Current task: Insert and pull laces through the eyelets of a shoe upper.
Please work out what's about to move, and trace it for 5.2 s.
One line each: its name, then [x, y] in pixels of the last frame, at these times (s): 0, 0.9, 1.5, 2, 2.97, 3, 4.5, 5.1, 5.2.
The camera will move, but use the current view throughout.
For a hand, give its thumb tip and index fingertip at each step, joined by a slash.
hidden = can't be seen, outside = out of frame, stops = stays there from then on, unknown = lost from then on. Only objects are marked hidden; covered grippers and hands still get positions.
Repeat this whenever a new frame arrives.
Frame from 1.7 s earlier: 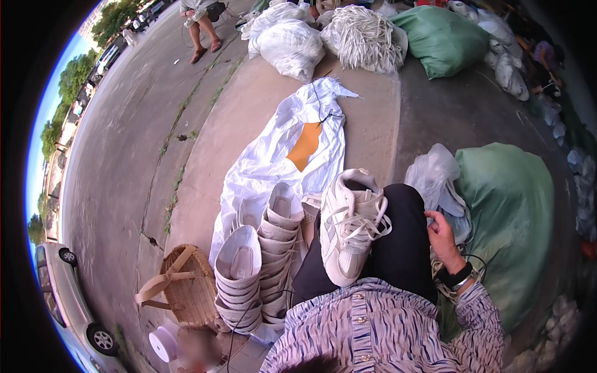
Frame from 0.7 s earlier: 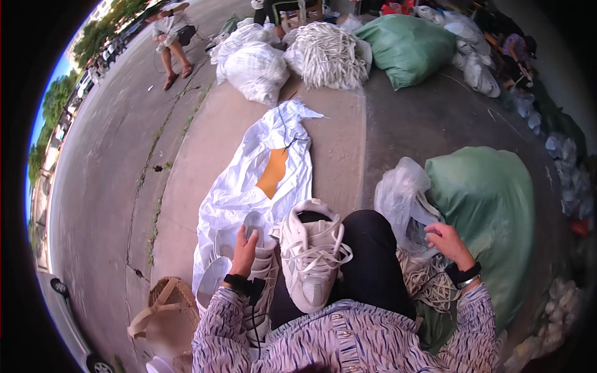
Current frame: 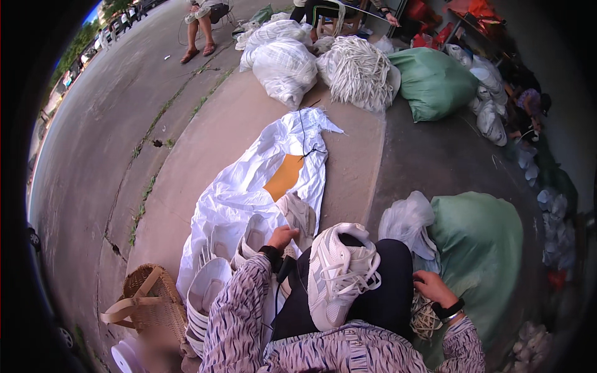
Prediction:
white sneaker upper: [297, 216] [350, 280] [352, 289] [345, 280] [347, 268] stops
left hand: [296, 229]/[297, 231] [321, 277]/[323, 273] [361, 276]/[371, 245] [354, 283]/[368, 270] [331, 323]/[351, 312] [331, 323]/[351, 311] [348, 287]/[330, 235] stops
right hand: [414, 284]/[412, 277] [394, 254]/[389, 238] [375, 247]/[372, 241] [378, 254]/[374, 259] [376, 258]/[377, 251] [375, 256]/[376, 249] [451, 288]/[451, 287] [378, 275]/[379, 273] [382, 278]/[383, 274]

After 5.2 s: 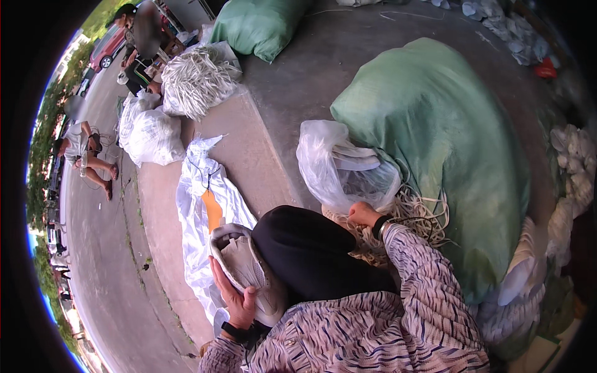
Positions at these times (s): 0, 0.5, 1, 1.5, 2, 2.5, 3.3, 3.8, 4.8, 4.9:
white sneaker upper: [248, 272] [247, 274] [245, 275] [240, 286] [188, 350] [188, 350] [212, 304] [227, 292] [242, 279] [245, 277]
flat white shoelace: hidden hidden [351, 185] [298, 117] [154, 129] [287, 266] [246, 253] [273, 277] [274, 273] [275, 272]
right hand: [351, 218]/[351, 212] [352, 237]/[354, 234] [359, 149]/[359, 158] [273, 21]/[257, 31] [138, 92]/[138, 98] [307, 225]/[297, 208] [251, 253]/[258, 255] [275, 273]/[276, 271] stops

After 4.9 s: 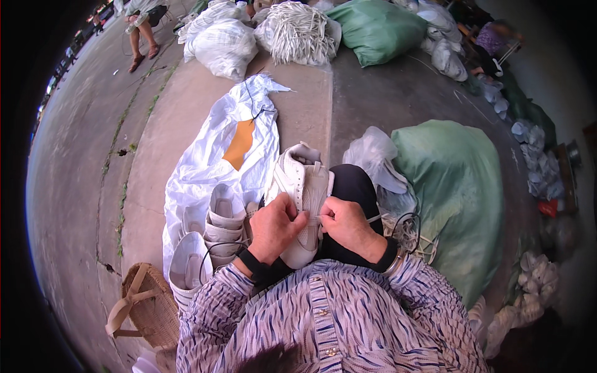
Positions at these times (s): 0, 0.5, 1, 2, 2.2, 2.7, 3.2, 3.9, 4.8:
flat white shoelace: [319, 217] [317, 218] [317, 218] [310, 219] [309, 218] [311, 217] [319, 228] [356, 218] [318, 218]
left hand: [305, 215]/[289, 216] [304, 215]/[287, 216] [305, 214]/[289, 216] [298, 222]/[287, 217] [297, 225]/[293, 213] [297, 222]/[299, 215] [315, 199]/[310, 197] [64, 239]/[61, 236] [155, 195]/[162, 193]
right hand: [322, 215]/[324, 215] [318, 218]/[320, 222] [321, 218]/[324, 220] [313, 219]/[315, 219] [313, 218]/[316, 216] [311, 218]/[313, 219] [324, 236]/[327, 240] [514, 207]/[513, 190] [439, 203]/[436, 199]

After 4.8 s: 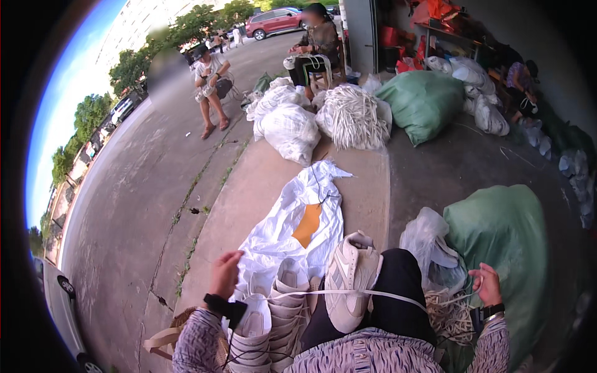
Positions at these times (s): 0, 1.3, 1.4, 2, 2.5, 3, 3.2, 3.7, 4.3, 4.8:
flat white shoelace: [373, 293] [366, 304] [367, 306] [374, 312] [373, 311] [374, 308] [370, 307] stops
left hand: [232, 257]/[238, 257] [365, 289]/[362, 287] [365, 291]/[361, 289] [372, 295]/[368, 290] [372, 297]/[370, 292] [369, 296]/[370, 292] [372, 282]/[371, 278] [366, 285]/[362, 284] [367, 289]/[365, 286] [367, 288]/[366, 285]
right hand: [484, 271]/[483, 268] [372, 300]/[372, 303] [373, 300]/[372, 303] [374, 297]/[373, 301] [374, 292]/[375, 298] [374, 297]/[375, 287] [373, 298]/[373, 290] [370, 295]/[371, 291] stops

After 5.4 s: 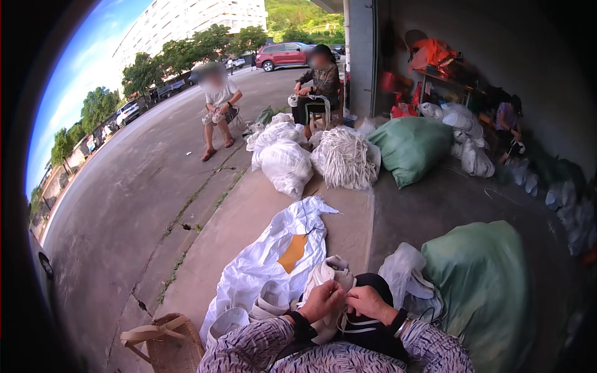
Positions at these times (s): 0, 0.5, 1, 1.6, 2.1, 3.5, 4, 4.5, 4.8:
flat white shoelace: [345, 315] [371, 297] [364, 303] [345, 308] [343, 317] [347, 322] [346, 323] [359, 297] [350, 297]
left hand: [342, 291]/[340, 292] [336, 289]/[340, 291] [325, 303]/[325, 304] [319, 305]/[319, 303] [325, 310]/[320, 313] [329, 305]/[329, 297] [328, 311]/[326, 304] [336, 288]/[341, 272] [346, 270]/[353, 273]
right hand: [345, 300]/[346, 304] [415, 272]/[410, 273] [382, 281]/[377, 283] [363, 293]/[359, 296] [336, 296]/[334, 305] [335, 305]/[334, 307] [332, 304]/[332, 305] [362, 255]/[365, 252] [362, 257]/[356, 253]

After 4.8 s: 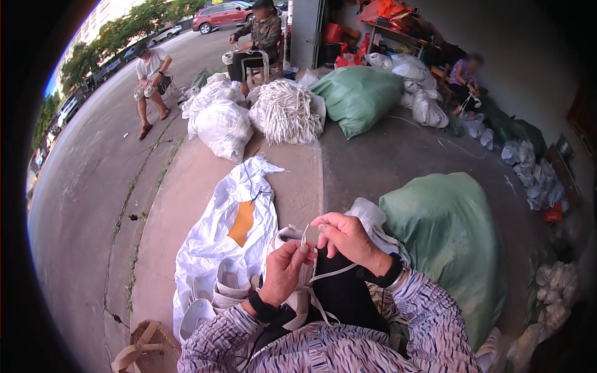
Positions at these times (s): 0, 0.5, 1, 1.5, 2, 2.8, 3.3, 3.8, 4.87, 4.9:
white sneaker upper: [292, 276] [292, 276] [291, 275] [295, 291] [295, 291] [291, 274] stops
flat white shoelace: [314, 277] [312, 278] [334, 214] [395, 209] [377, 243] [317, 241] [308, 262] [313, 263] [323, 247] [327, 246]
left hand: [304, 247]/[312, 248] [302, 242]/[308, 245] [303, 304]/[292, 264] [315, 249]/[321, 234] [318, 268]/[320, 276] [296, 302]/[288, 285] [288, 295]/[290, 289] [303, 293]/[302, 283] [306, 295]/[307, 289] [306, 295]/[307, 289]
right hand: [321, 228]/[312, 224] [302, 226]/[290, 233] [340, 168]/[333, 171] [486, 85]/[479, 72] [463, 149]/[458, 146] [329, 231]/[329, 241] [308, 286]/[317, 288] [308, 289]/[315, 300] [342, 222]/[340, 234] [343, 216]/[339, 228]

